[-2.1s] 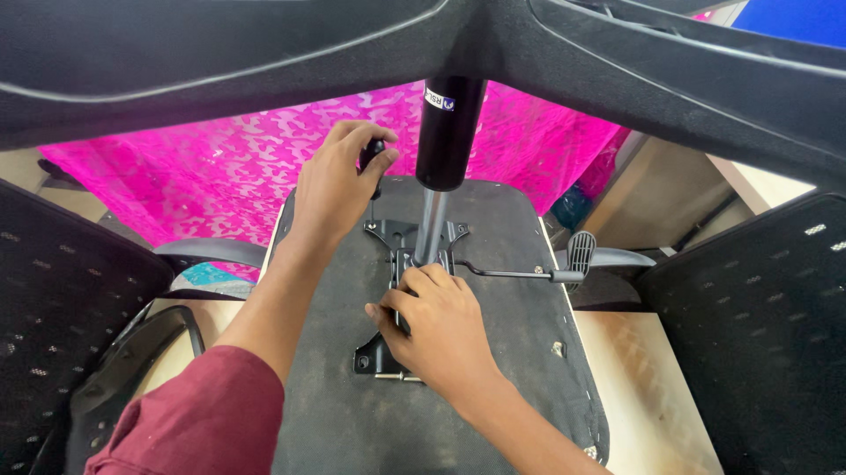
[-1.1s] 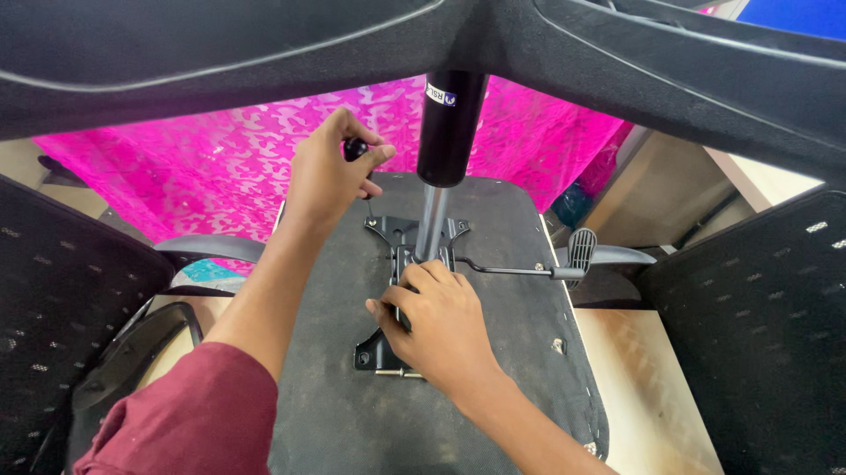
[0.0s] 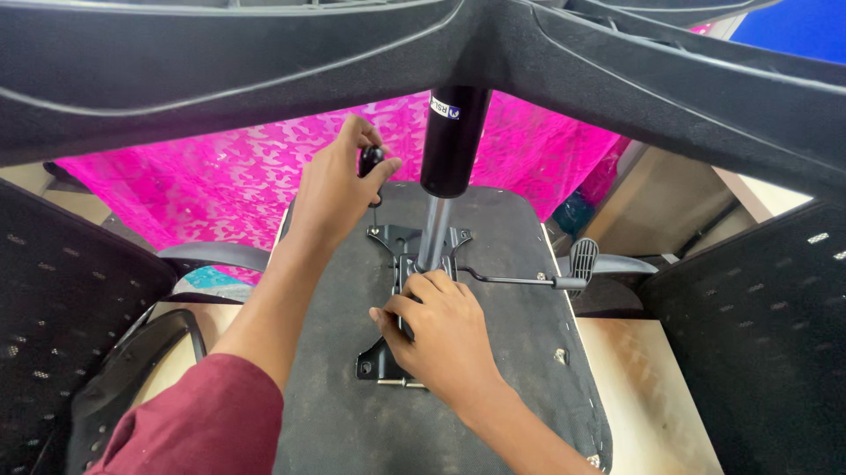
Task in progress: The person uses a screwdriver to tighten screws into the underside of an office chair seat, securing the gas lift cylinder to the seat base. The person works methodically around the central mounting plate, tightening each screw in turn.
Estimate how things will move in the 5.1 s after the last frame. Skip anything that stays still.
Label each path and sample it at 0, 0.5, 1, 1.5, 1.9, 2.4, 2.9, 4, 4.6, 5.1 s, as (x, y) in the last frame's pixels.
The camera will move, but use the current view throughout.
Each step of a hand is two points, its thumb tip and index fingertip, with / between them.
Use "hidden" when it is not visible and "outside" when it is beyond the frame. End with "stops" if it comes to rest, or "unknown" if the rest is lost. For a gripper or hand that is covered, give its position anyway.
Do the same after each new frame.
left hand: (393, 163)/(373, 142) (394, 164)/(380, 144) (383, 163)/(383, 152) (389, 170)/(386, 157) (394, 168)/(383, 151) (381, 157)/(387, 146) (368, 136)/(377, 126) (375, 153)/(373, 139) (386, 148)/(386, 132) (387, 155)/(387, 138)

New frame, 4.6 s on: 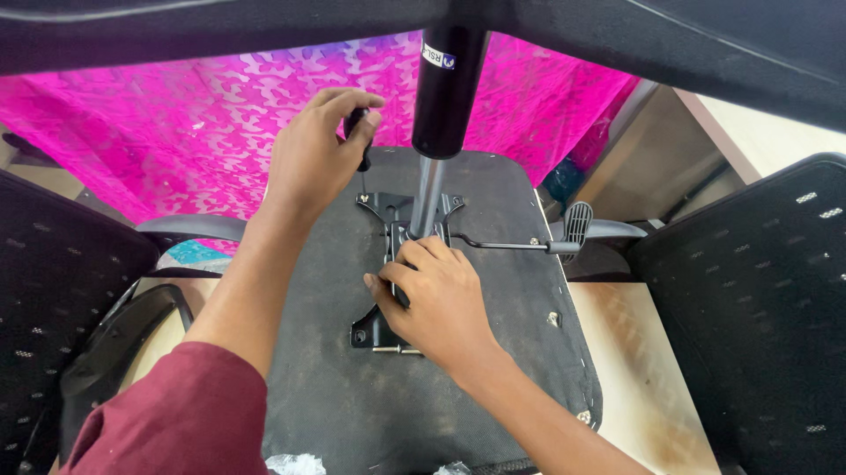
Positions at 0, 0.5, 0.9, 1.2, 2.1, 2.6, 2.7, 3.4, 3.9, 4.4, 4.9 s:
left hand: (380, 110)/(380, 93) (382, 118)/(381, 100) (397, 123)/(357, 107) (377, 114)/(381, 93) (373, 126)/(377, 98) (384, 135)/(381, 110) (387, 144)/(359, 119) (368, 123)/(350, 106) (373, 125)/(352, 110) (371, 118)/(352, 100) (363, 119)/(363, 100)

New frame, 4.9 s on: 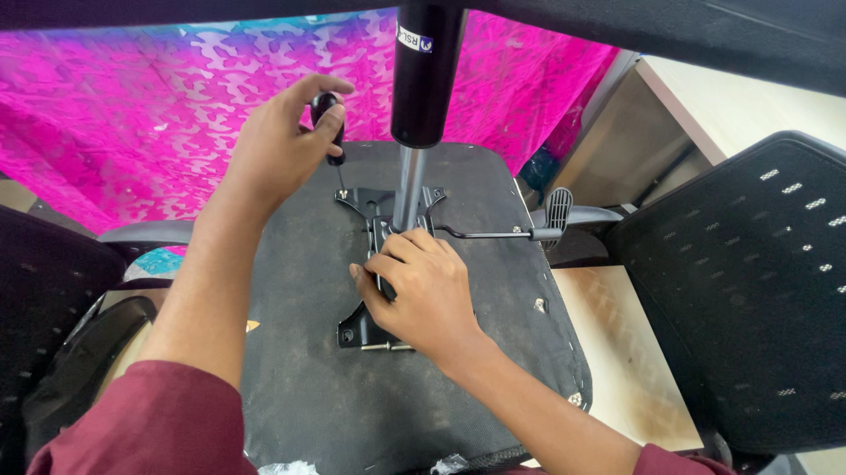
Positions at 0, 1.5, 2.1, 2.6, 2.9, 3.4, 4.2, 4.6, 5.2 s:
left hand: (341, 113)/(340, 93) (338, 113)/(312, 98) (342, 115)/(333, 79) (346, 116)/(346, 91) (354, 127)/(317, 108) (353, 117)/(319, 97) (340, 106)/(338, 95) (348, 114)/(317, 102) (351, 111)/(319, 97)

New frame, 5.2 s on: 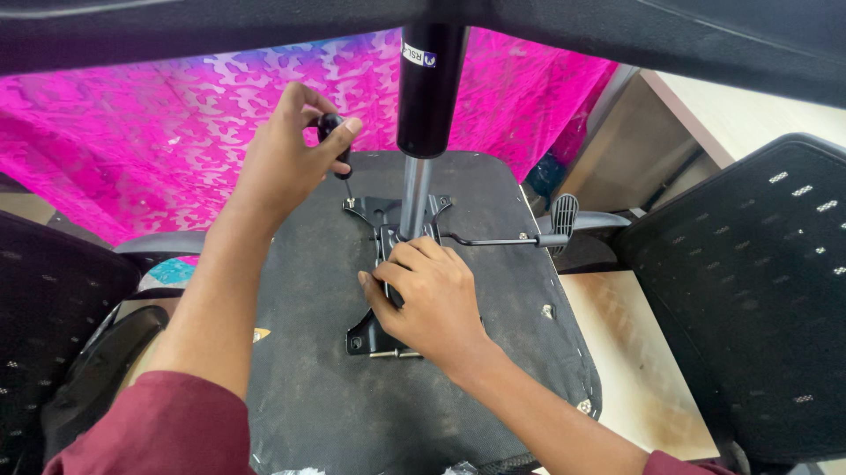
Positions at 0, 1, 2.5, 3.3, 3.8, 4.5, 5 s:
left hand: (356, 122)/(324, 109) (351, 121)/(320, 105) (363, 122)/(347, 111) (361, 120)/(347, 104) (356, 115)/(344, 107) (351, 115)/(338, 99) (356, 116)/(328, 100)

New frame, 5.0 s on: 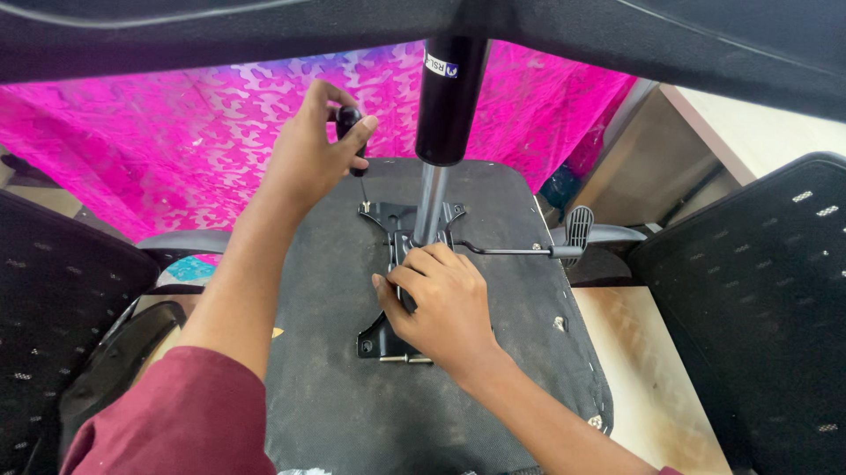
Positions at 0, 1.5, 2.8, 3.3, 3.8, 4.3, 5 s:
left hand: (374, 121)/(348, 105) (382, 108)/(371, 85) (385, 111)/(374, 92) (374, 109)/(371, 84) (383, 116)/(364, 101) (378, 111)/(368, 90) (391, 114)/(359, 91)

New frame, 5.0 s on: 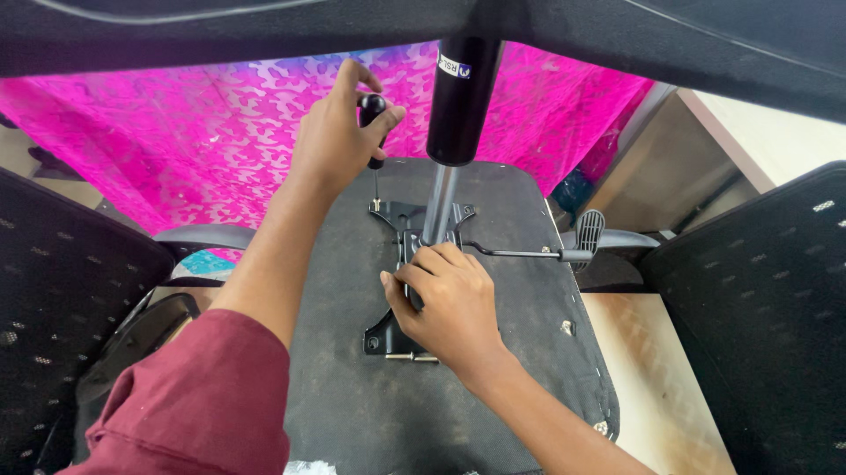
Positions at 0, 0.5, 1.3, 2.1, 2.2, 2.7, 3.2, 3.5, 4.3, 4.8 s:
left hand: (403, 112)/(373, 89) (396, 109)/(376, 77) (396, 116)/(381, 98) (401, 113)/(397, 89) (394, 116)/(389, 92) (398, 116)/(377, 96) (396, 118)/(384, 94) (395, 106)/(389, 88) (393, 111)/(357, 96) (402, 108)/(363, 90)

